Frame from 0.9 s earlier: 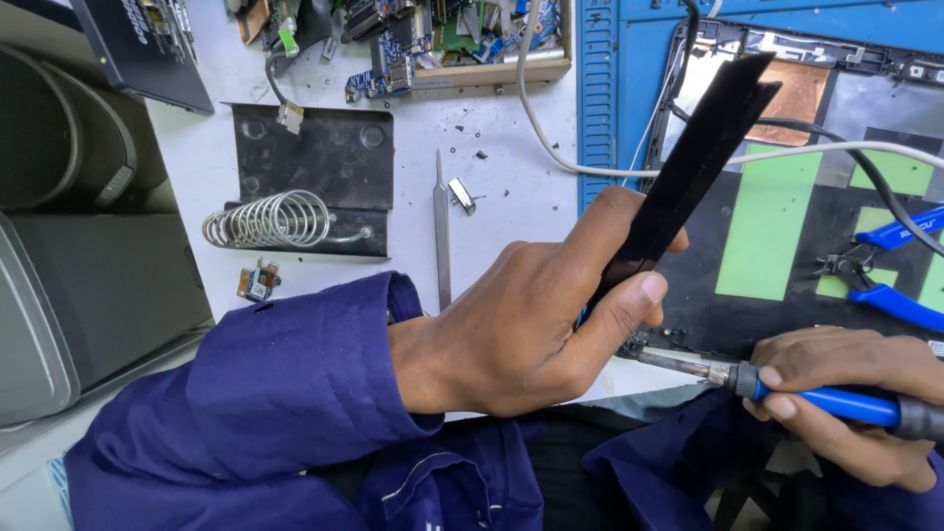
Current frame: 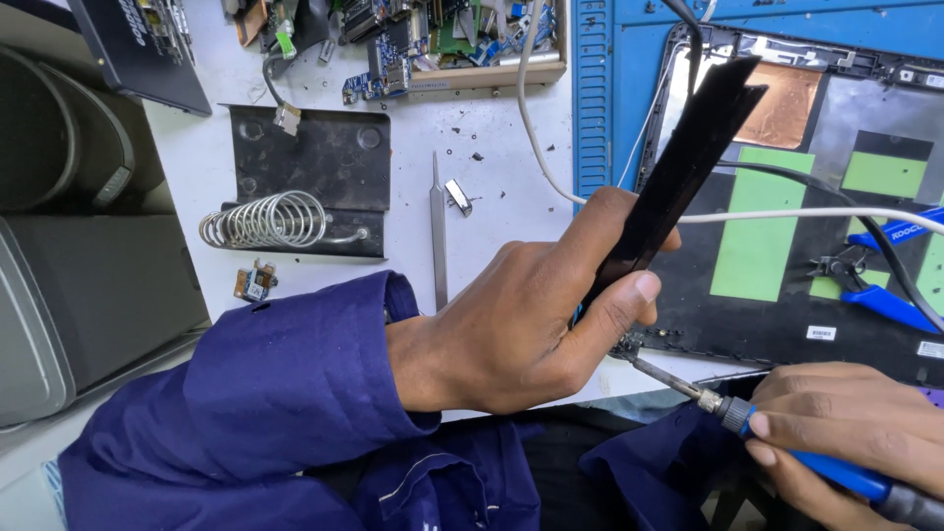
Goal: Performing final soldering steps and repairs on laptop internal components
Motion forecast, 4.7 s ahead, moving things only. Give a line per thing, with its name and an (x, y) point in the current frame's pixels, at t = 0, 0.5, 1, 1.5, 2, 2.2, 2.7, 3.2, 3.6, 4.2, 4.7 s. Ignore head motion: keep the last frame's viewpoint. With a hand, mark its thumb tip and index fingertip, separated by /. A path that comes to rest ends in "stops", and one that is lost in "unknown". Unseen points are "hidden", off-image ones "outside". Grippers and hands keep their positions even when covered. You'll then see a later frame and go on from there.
long black plastic strip: (673, 186) (675, 186) (644, 180) (604, 199) (619, 202) (623, 204) (590, 214) (602, 213) stops
blue-handled soldering iron: (789, 447) (786, 439) (823, 428) (835, 389) (833, 382) (834, 382) (836, 381) (831, 380) (820, 378) stops
left hand: (651, 288)/(672, 233) (646, 286)/(671, 237) (648, 284)/(661, 215) (644, 254)/(651, 202) (682, 297)/(648, 223) (683, 294)/(654, 228) (635, 277)/(654, 217) (648, 278)/(677, 214) (645, 281)/(675, 223) (636, 280)/(648, 247) (626, 281)/(643, 247)
right hand: (747, 444)/(728, 419) (750, 439)/(731, 420) (797, 428)/(790, 399) (819, 405)/(797, 382) (817, 398)/(801, 370) (822, 400)/(805, 375) (823, 396)/(810, 369) (818, 404)/(805, 376) (810, 399)/(794, 372) (805, 398)/(790, 371) (799, 397)/(783, 372)

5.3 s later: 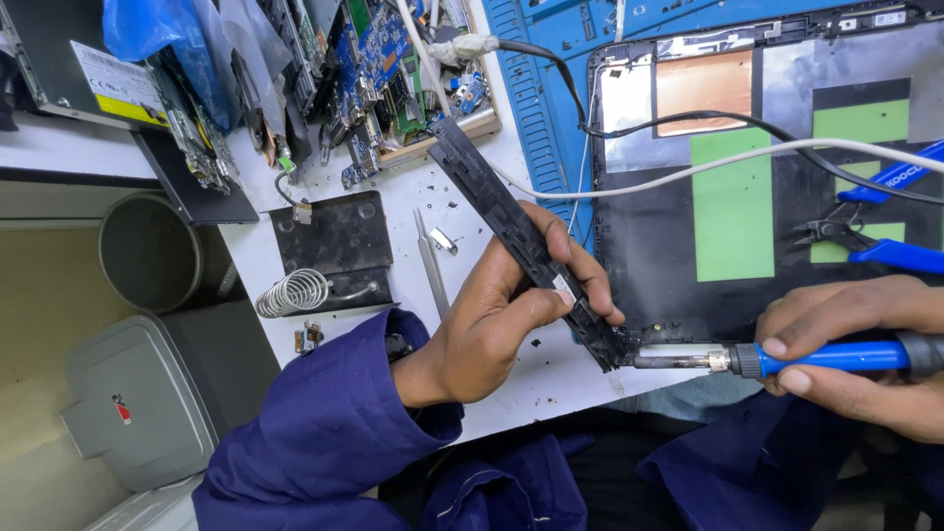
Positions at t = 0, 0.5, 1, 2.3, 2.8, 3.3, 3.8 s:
long black plastic strip: (527, 245) (526, 246) (525, 245) (556, 276) (555, 275) (548, 267) (547, 268)
blue-handled soldering iron: (794, 358) (791, 360) (787, 362) (843, 356) (831, 366) stops
left hand: (560, 297)/(566, 264) (560, 295)/(567, 266) (558, 295)/(565, 266) (575, 303)/(578, 281) (577, 302)/(578, 273) (567, 298)/(571, 270) (566, 299)/(570, 271)

